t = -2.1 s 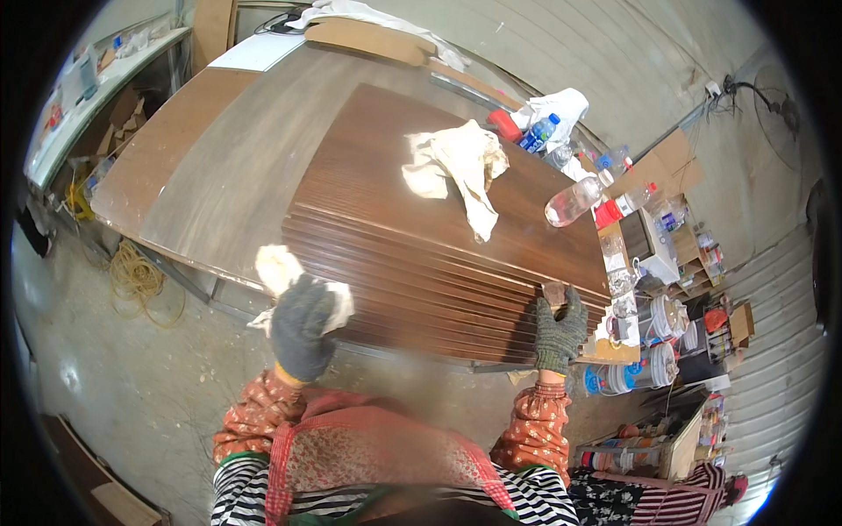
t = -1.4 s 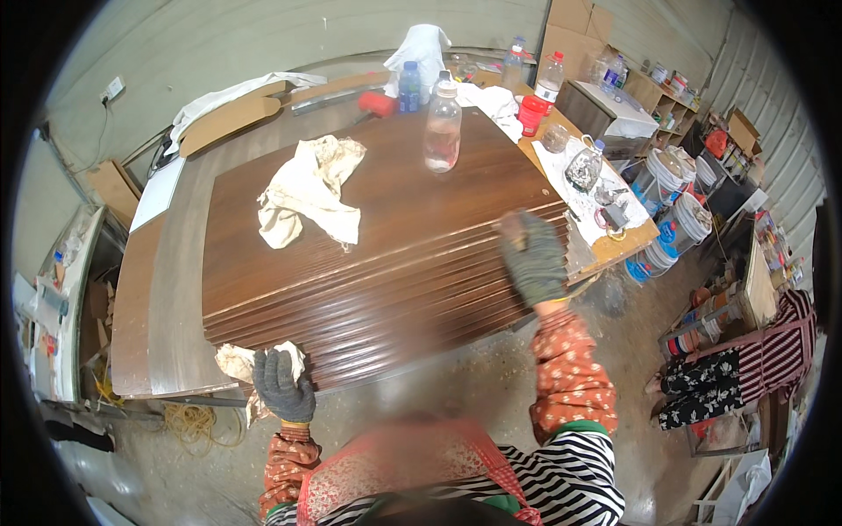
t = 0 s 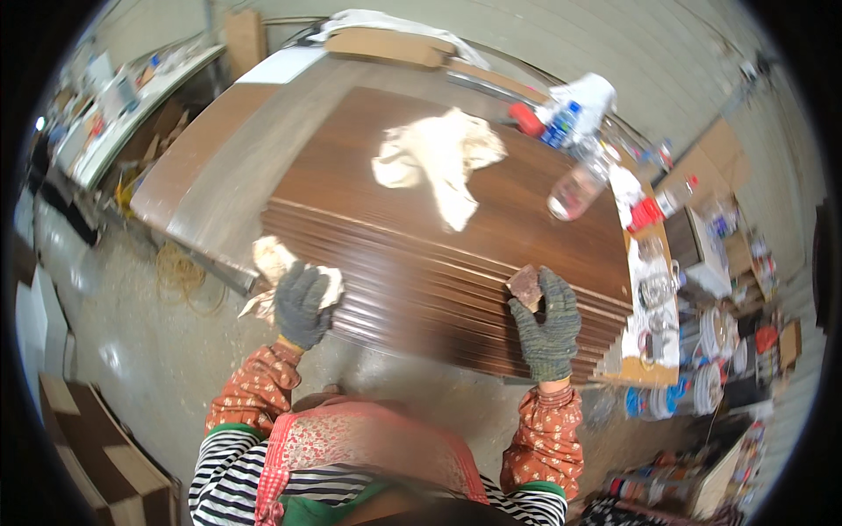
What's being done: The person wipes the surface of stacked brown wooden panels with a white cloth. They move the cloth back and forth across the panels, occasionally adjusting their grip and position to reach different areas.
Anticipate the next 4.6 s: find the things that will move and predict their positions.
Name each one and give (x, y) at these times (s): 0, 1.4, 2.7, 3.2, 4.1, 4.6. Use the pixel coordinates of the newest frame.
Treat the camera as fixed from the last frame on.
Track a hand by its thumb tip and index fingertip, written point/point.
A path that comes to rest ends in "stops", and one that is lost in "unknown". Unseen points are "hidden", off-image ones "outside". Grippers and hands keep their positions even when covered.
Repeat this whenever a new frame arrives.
small crumpled white rag: (287, 274) (268, 266) (266, 284) (272, 286) (265, 286) (261, 282)
brown sandpaper piece: (525, 285) (336, 244) (277, 224) (270, 229) (403, 270) (590, 328)
left hand: (323, 302)/(324, 278) (300, 271)/(298, 256) (310, 307)/(305, 283) (313, 309)/(310, 291) (304, 305)/(294, 285) (296, 304)/(288, 282)
right hand: (516, 302)/(542, 270) (328, 271)/(343, 223) (275, 239)/(280, 204) (274, 240)/(275, 220) (400, 276)/(410, 267) (577, 328)/(606, 320)

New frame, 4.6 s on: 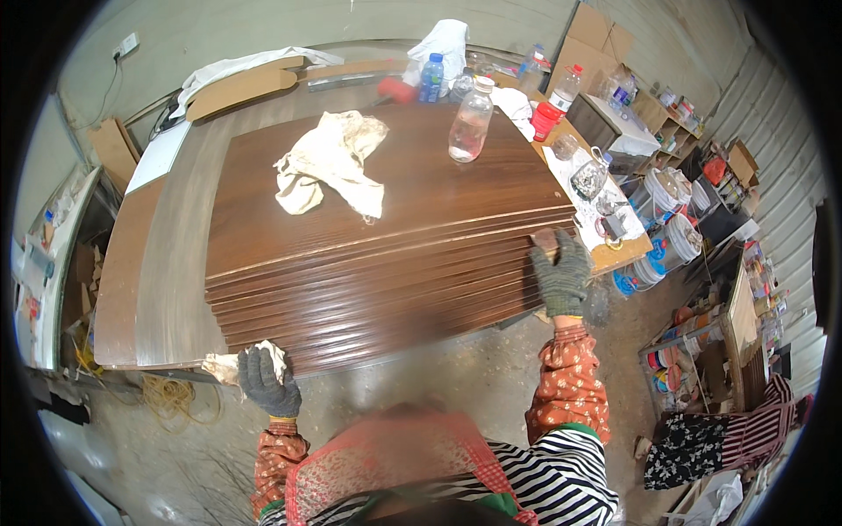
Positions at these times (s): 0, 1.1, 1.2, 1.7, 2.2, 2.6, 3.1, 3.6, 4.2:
small crumpled white rag: (242, 363) (232, 364) (231, 365) (235, 363) (233, 366) (239, 366) (242, 366) (249, 366) (259, 359)
brown sandpaper piece: (545, 242) (583, 232) (577, 237) (507, 257) (572, 245) (422, 283) (415, 281) (407, 278) (211, 330)
left hand: (282, 364)/(264, 348) (267, 361)/(245, 347) (268, 362)/(246, 348) (268, 361)/(246, 347) (265, 363)/(244, 348) (271, 362)/(256, 348) (280, 364)/(263, 348) (292, 360)/(272, 345) (303, 360)/(297, 345)
right hand: (533, 248)/(555, 228) (574, 238)/(593, 229) (571, 239)/(588, 230) (493, 265)/(509, 249) (563, 251)/(584, 240) (414, 291)/(423, 267) (325, 323)/(313, 296) (412, 289)/(406, 256) (217, 331)/(214, 322)

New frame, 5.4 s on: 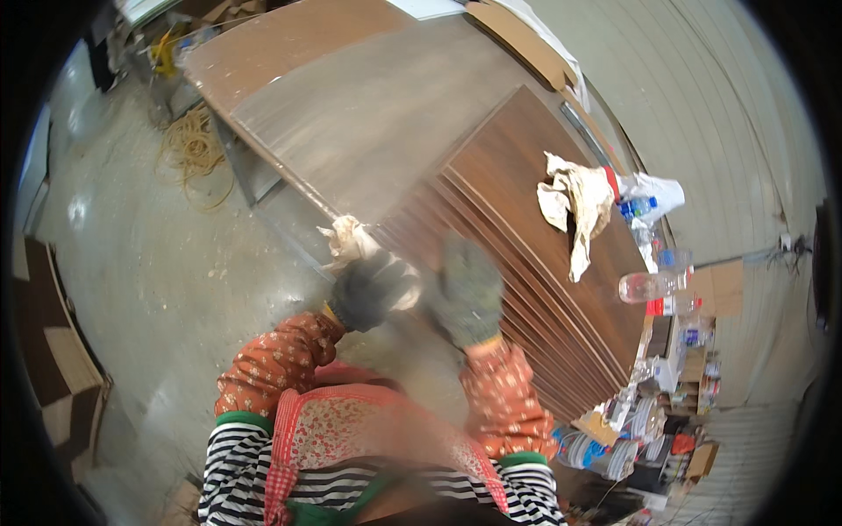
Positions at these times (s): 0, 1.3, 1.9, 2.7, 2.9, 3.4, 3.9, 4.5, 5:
small crumpled white rag: (363, 254) (345, 236) (346, 238) (344, 240) (347, 243) (351, 248) (349, 252) (359, 254) (338, 254)
brown sandpaper piece: (437, 250) (573, 378) (582, 396) (575, 391) (530, 356) (533, 356) (535, 356) (427, 254) (509, 338)
left hand: (390, 295)/(407, 279) (358, 261)/(377, 245) (362, 261)/(373, 237) (358, 264)/(376, 245) (365, 271)/(380, 251) (366, 292)/(384, 269) (374, 292)/(389, 272) (380, 303)/(401, 285) (365, 309)/(381, 295)
right hand: (434, 265)/(448, 239) (561, 378)/(584, 374) (575, 393)/(587, 393) (567, 390)/(585, 390) (523, 358)/(547, 351) (453, 310)/(469, 290) (531, 367)/(549, 346) (430, 260)/(438, 251) (378, 248)/(381, 231)

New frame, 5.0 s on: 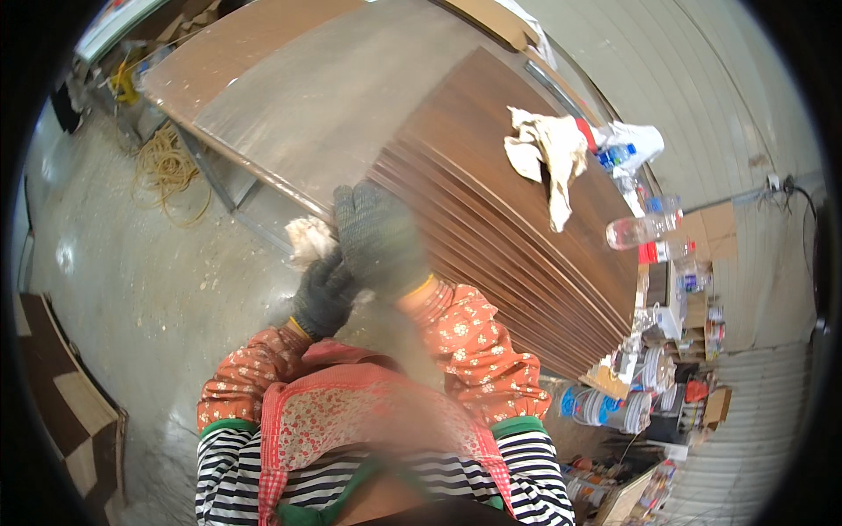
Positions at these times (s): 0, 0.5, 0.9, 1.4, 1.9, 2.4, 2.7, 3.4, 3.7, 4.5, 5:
small crumpled white rag: (313, 242) (378, 290) (424, 295) (412, 290) (414, 293) (400, 284) (281, 315) (245, 343) (247, 345) (296, 361) (313, 344)
brown sandpaper piece: (499, 301) (554, 343) (560, 350) (587, 369) (592, 371) (535, 344) (465, 300) (530, 346) (552, 361) (579, 366) (526, 332)
left hand: (350, 293)/(362, 276) (401, 321)/(415, 299) (442, 318)/(459, 301) (419, 315)/(443, 296) (422, 314)/(444, 297) (411, 317)/(435, 298) (299, 331)/(304, 308) (263, 356)/(260, 336) (263, 358)/(259, 338) (309, 372)/(310, 351) (321, 361)/(326, 340)
right hand: (348, 227)/(348, 210) (551, 354)/(565, 336) (554, 361)/(563, 349) (582, 373)/(591, 365) (588, 373)/(597, 367) (530, 354)/(549, 335) (463, 308)/(472, 288) (389, 278)/(396, 261) (544, 363)/(563, 350) (573, 366)/(584, 364) (524, 345)/(531, 329)

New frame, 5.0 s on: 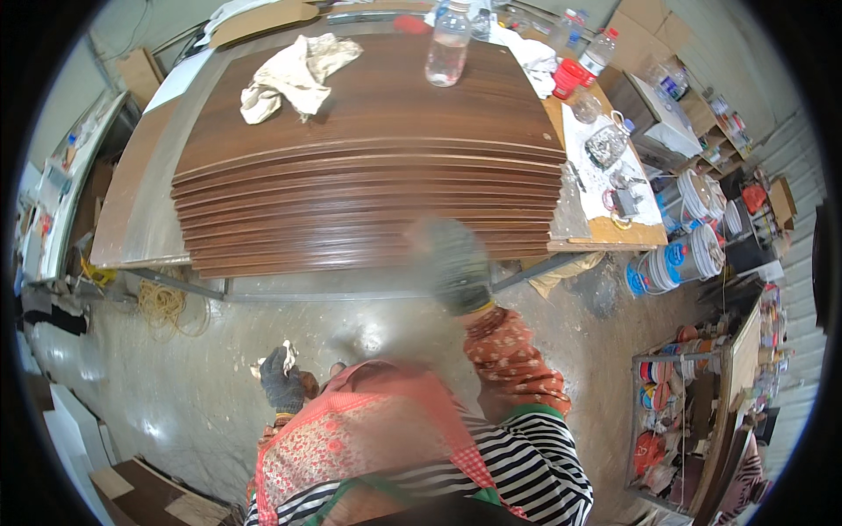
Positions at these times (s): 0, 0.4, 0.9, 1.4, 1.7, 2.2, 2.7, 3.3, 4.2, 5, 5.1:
small crumpled white rag: (275, 358) (280, 361) (282, 357) (288, 360) (287, 364) (285, 381) (272, 412) (264, 426) (271, 403) (272, 375) (273, 380)
brown sandpaper piece: (421, 237) (586, 241) (458, 252) (543, 243) (439, 259) (446, 251) (260, 263) (222, 269) hidden (372, 266) (430, 261)
left hand: (292, 369)/(283, 349) (299, 371)/(290, 352) (297, 369)/(291, 350) (305, 371)/(299, 353) (304, 373)/(299, 356) (305, 391)/(296, 371) (292, 412)/(277, 400) (274, 425)/(263, 416) (283, 405)/(273, 392) (288, 386)/(279, 368) (288, 390)/(278, 372)
right hand: (429, 252)/(424, 231) (572, 243)/(593, 234) (471, 261)/(467, 250) (534, 253)/(555, 236) (436, 271)/(436, 256) (449, 264)/(447, 234) (269, 268)/(258, 252) (234, 270)/(223, 259) (319, 275)/(317, 260) (385, 271)/(384, 261) (437, 272)/(439, 256)

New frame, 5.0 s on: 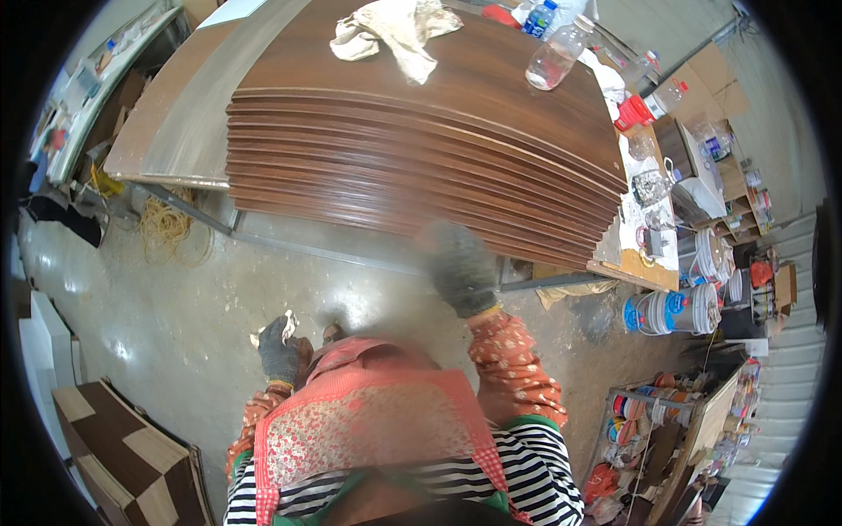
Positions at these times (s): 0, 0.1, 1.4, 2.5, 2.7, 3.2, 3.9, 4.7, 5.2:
small crumpled white rag: (275, 326) (275, 332) (222, 77) (262, 68) (266, 68) (265, 68) (261, 68) (252, 67) (242, 70)
brown sandpaper piece: (426, 239) (480, 249) (442, 237) hidden hidden (278, 221) hidden hidden (480, 255)
left hand: (290, 341)/(284, 321) (288, 345)/(282, 324) (215, 90)/(219, 60) (268, 87)/(280, 61) (269, 86)/(281, 61) (268, 86)/(280, 61) (260, 82)/(273, 61) (249, 82)/(262, 60) (241, 82)/(251, 62)
right hand: (438, 247)/(439, 237) (484, 260)/(490, 246) (427, 244)/(445, 235) (249, 234)/(257, 207) (234, 238)/(238, 211) (277, 224)/(285, 208) (298, 233)/(305, 221) (404, 246)/(427, 236) (481, 261)/(501, 257)

